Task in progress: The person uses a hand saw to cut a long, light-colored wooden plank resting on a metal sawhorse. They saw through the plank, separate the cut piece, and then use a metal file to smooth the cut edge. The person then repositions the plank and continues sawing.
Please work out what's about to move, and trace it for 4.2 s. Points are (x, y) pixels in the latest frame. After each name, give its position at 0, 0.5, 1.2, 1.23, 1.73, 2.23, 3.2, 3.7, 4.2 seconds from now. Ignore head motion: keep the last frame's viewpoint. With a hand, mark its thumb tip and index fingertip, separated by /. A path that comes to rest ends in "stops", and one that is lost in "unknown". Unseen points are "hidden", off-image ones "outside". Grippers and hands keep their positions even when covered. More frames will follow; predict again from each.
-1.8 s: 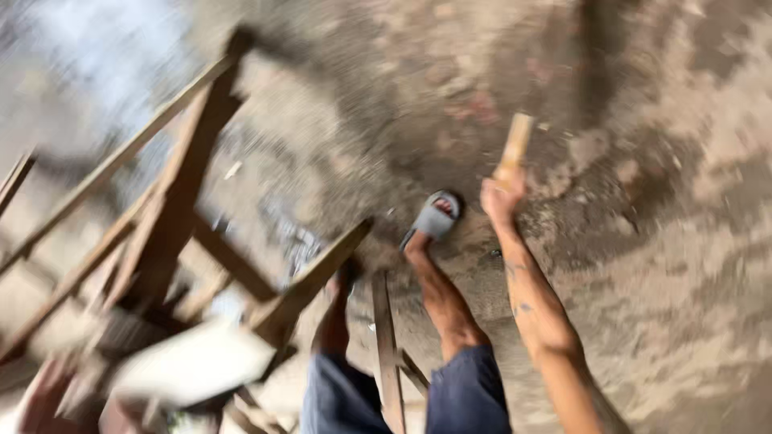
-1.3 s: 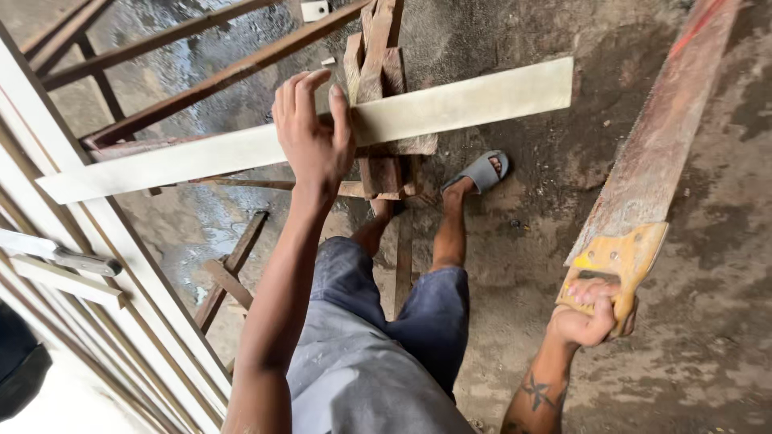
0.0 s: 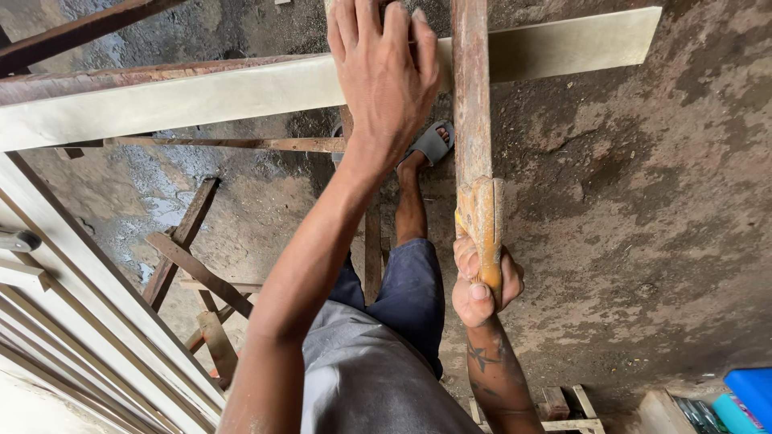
hand saw with yellow wooden handle: (474, 127) (447, 134) (434, 136) (434, 134) (436, 137) (441, 147) (504, 140) (476, 131) (459, 135)
left hand: (416, 15)/(399, 11) outside outside outside outside outside outside unknown
right hand: (479, 285)/(474, 272) (458, 292)/(454, 275) (447, 294)/(445, 279) (446, 294)/(445, 279) (449, 294)/(447, 283) (457, 310)/(452, 299) (497, 293)/(496, 294) (482, 278)/(479, 281) (460, 279)/(456, 270)

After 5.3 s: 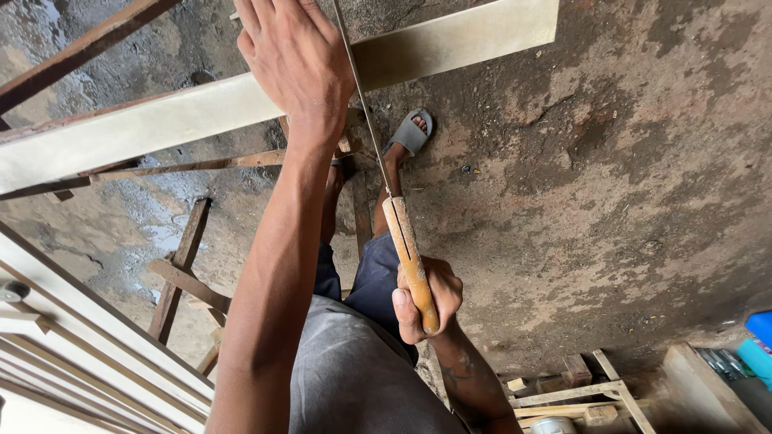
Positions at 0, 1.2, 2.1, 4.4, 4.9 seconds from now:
hand saw with yellow wooden handle: (376, 147) (368, 135) (398, 192) (418, 130) (431, 158)
long light-colored wooden plank: (271, 93) (271, 95) (272, 93) (260, 102) (256, 104)
left hand: outside outside outside (330, 19)/(314, 13) (331, 19)/(318, 16)
right hand: (403, 288)/(405, 286) (396, 279)/(400, 277) (440, 339)/(442, 345) (449, 286)/(448, 274) (457, 297)/(452, 290)

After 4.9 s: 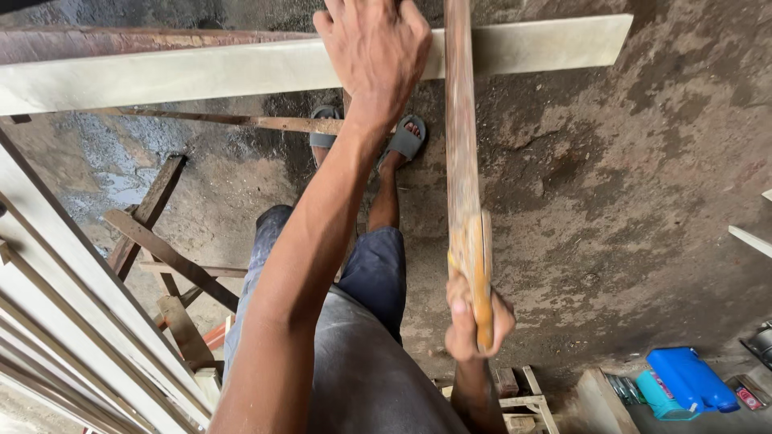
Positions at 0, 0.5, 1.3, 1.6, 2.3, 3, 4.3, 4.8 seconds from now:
hand saw with yellow wooden handle: (462, 154) (461, 149) (460, 167) (454, 113) (450, 121) (445, 174) stops
long light-colored wooden plank: (304, 65) (306, 65) (302, 64) (302, 64) (304, 63) (294, 69) (292, 63) (288, 63)
right hand: (463, 286)/(458, 279) (465, 279)/(478, 270) (464, 296)/(484, 290) (452, 233)/(447, 228) (440, 252)/(437, 248) (444, 305)/(450, 302) (445, 339)/(446, 329) (443, 344)/(449, 326)

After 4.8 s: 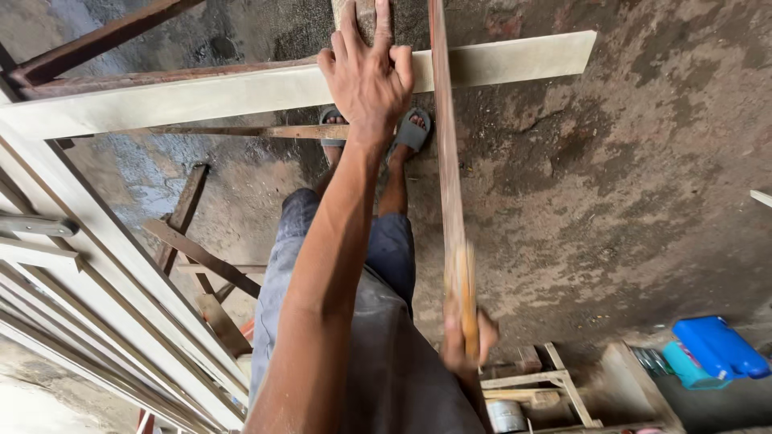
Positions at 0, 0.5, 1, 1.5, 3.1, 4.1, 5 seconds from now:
hand saw with yellow wooden handle: (449, 166) (446, 165) (445, 155) (440, 102) (442, 90) (442, 172) (438, 162)
left hand: (394, 41)/outside (391, 40)/outside (393, 43)/outside (391, 45)/(380, 7) (392, 43)/outside stops
right hand: (452, 320)/(457, 305) (459, 320)/(470, 316) (444, 294)/(452, 285) (440, 240)/(441, 250) (442, 228)/(451, 236) (441, 297)/(448, 293) (436, 282)/(444, 271)

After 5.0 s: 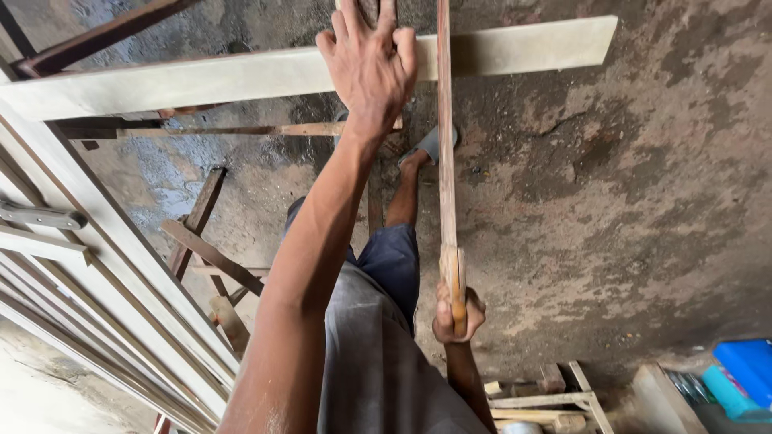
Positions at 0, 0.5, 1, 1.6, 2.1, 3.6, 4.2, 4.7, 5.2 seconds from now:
hand saw with yellow wooden handle: (448, 159) (450, 139) (456, 130) (449, 75) (427, 88) (433, 154) (470, 138) (459, 133) (457, 129)
long light-colored wooden plank: (308, 70) (317, 70) (317, 69) (318, 68) (319, 70) (325, 68) (311, 60) (305, 61) (299, 73)
left hand: (398, 22)/outside (399, 25)/outside (411, 19)/outside (401, 25)/outside (384, 23)/outside (397, 24)/outside (411, 13)/outside (410, 3)/outside (402, 17)/outside
right hand: (445, 286)/(453, 274) (451, 269)/(453, 256) (450, 261)/(460, 245) (444, 219)/(450, 214) (425, 229)/(427, 221) (427, 298)/(428, 286) (457, 272)/(457, 272) (453, 269)/(453, 268) (453, 277)/(453, 269)

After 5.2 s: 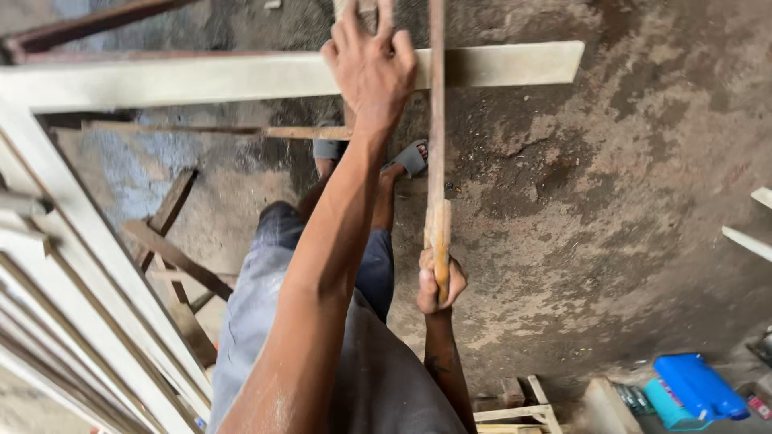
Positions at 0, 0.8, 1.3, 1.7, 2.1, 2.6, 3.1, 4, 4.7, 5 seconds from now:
hand saw with yellow wooden handle: (437, 139) (438, 156) (432, 155) (433, 178) (433, 165) (440, 155) (434, 162) (435, 108) (432, 184) (431, 113)
long light-colored wooden plank: (292, 75) (298, 74) (291, 73) (291, 71) (291, 70) (297, 71) (297, 72) (303, 73) (311, 73) (313, 71)
right hand: (430, 277)/(429, 270) (437, 298)/(434, 290) (431, 287)/(431, 280) (427, 325)/(428, 323) (431, 301)/(433, 294) (434, 298)/(436, 286) (431, 311)/(431, 305) (426, 233)/(429, 226) (434, 328)/(433, 315) (422, 241)/(425, 229)

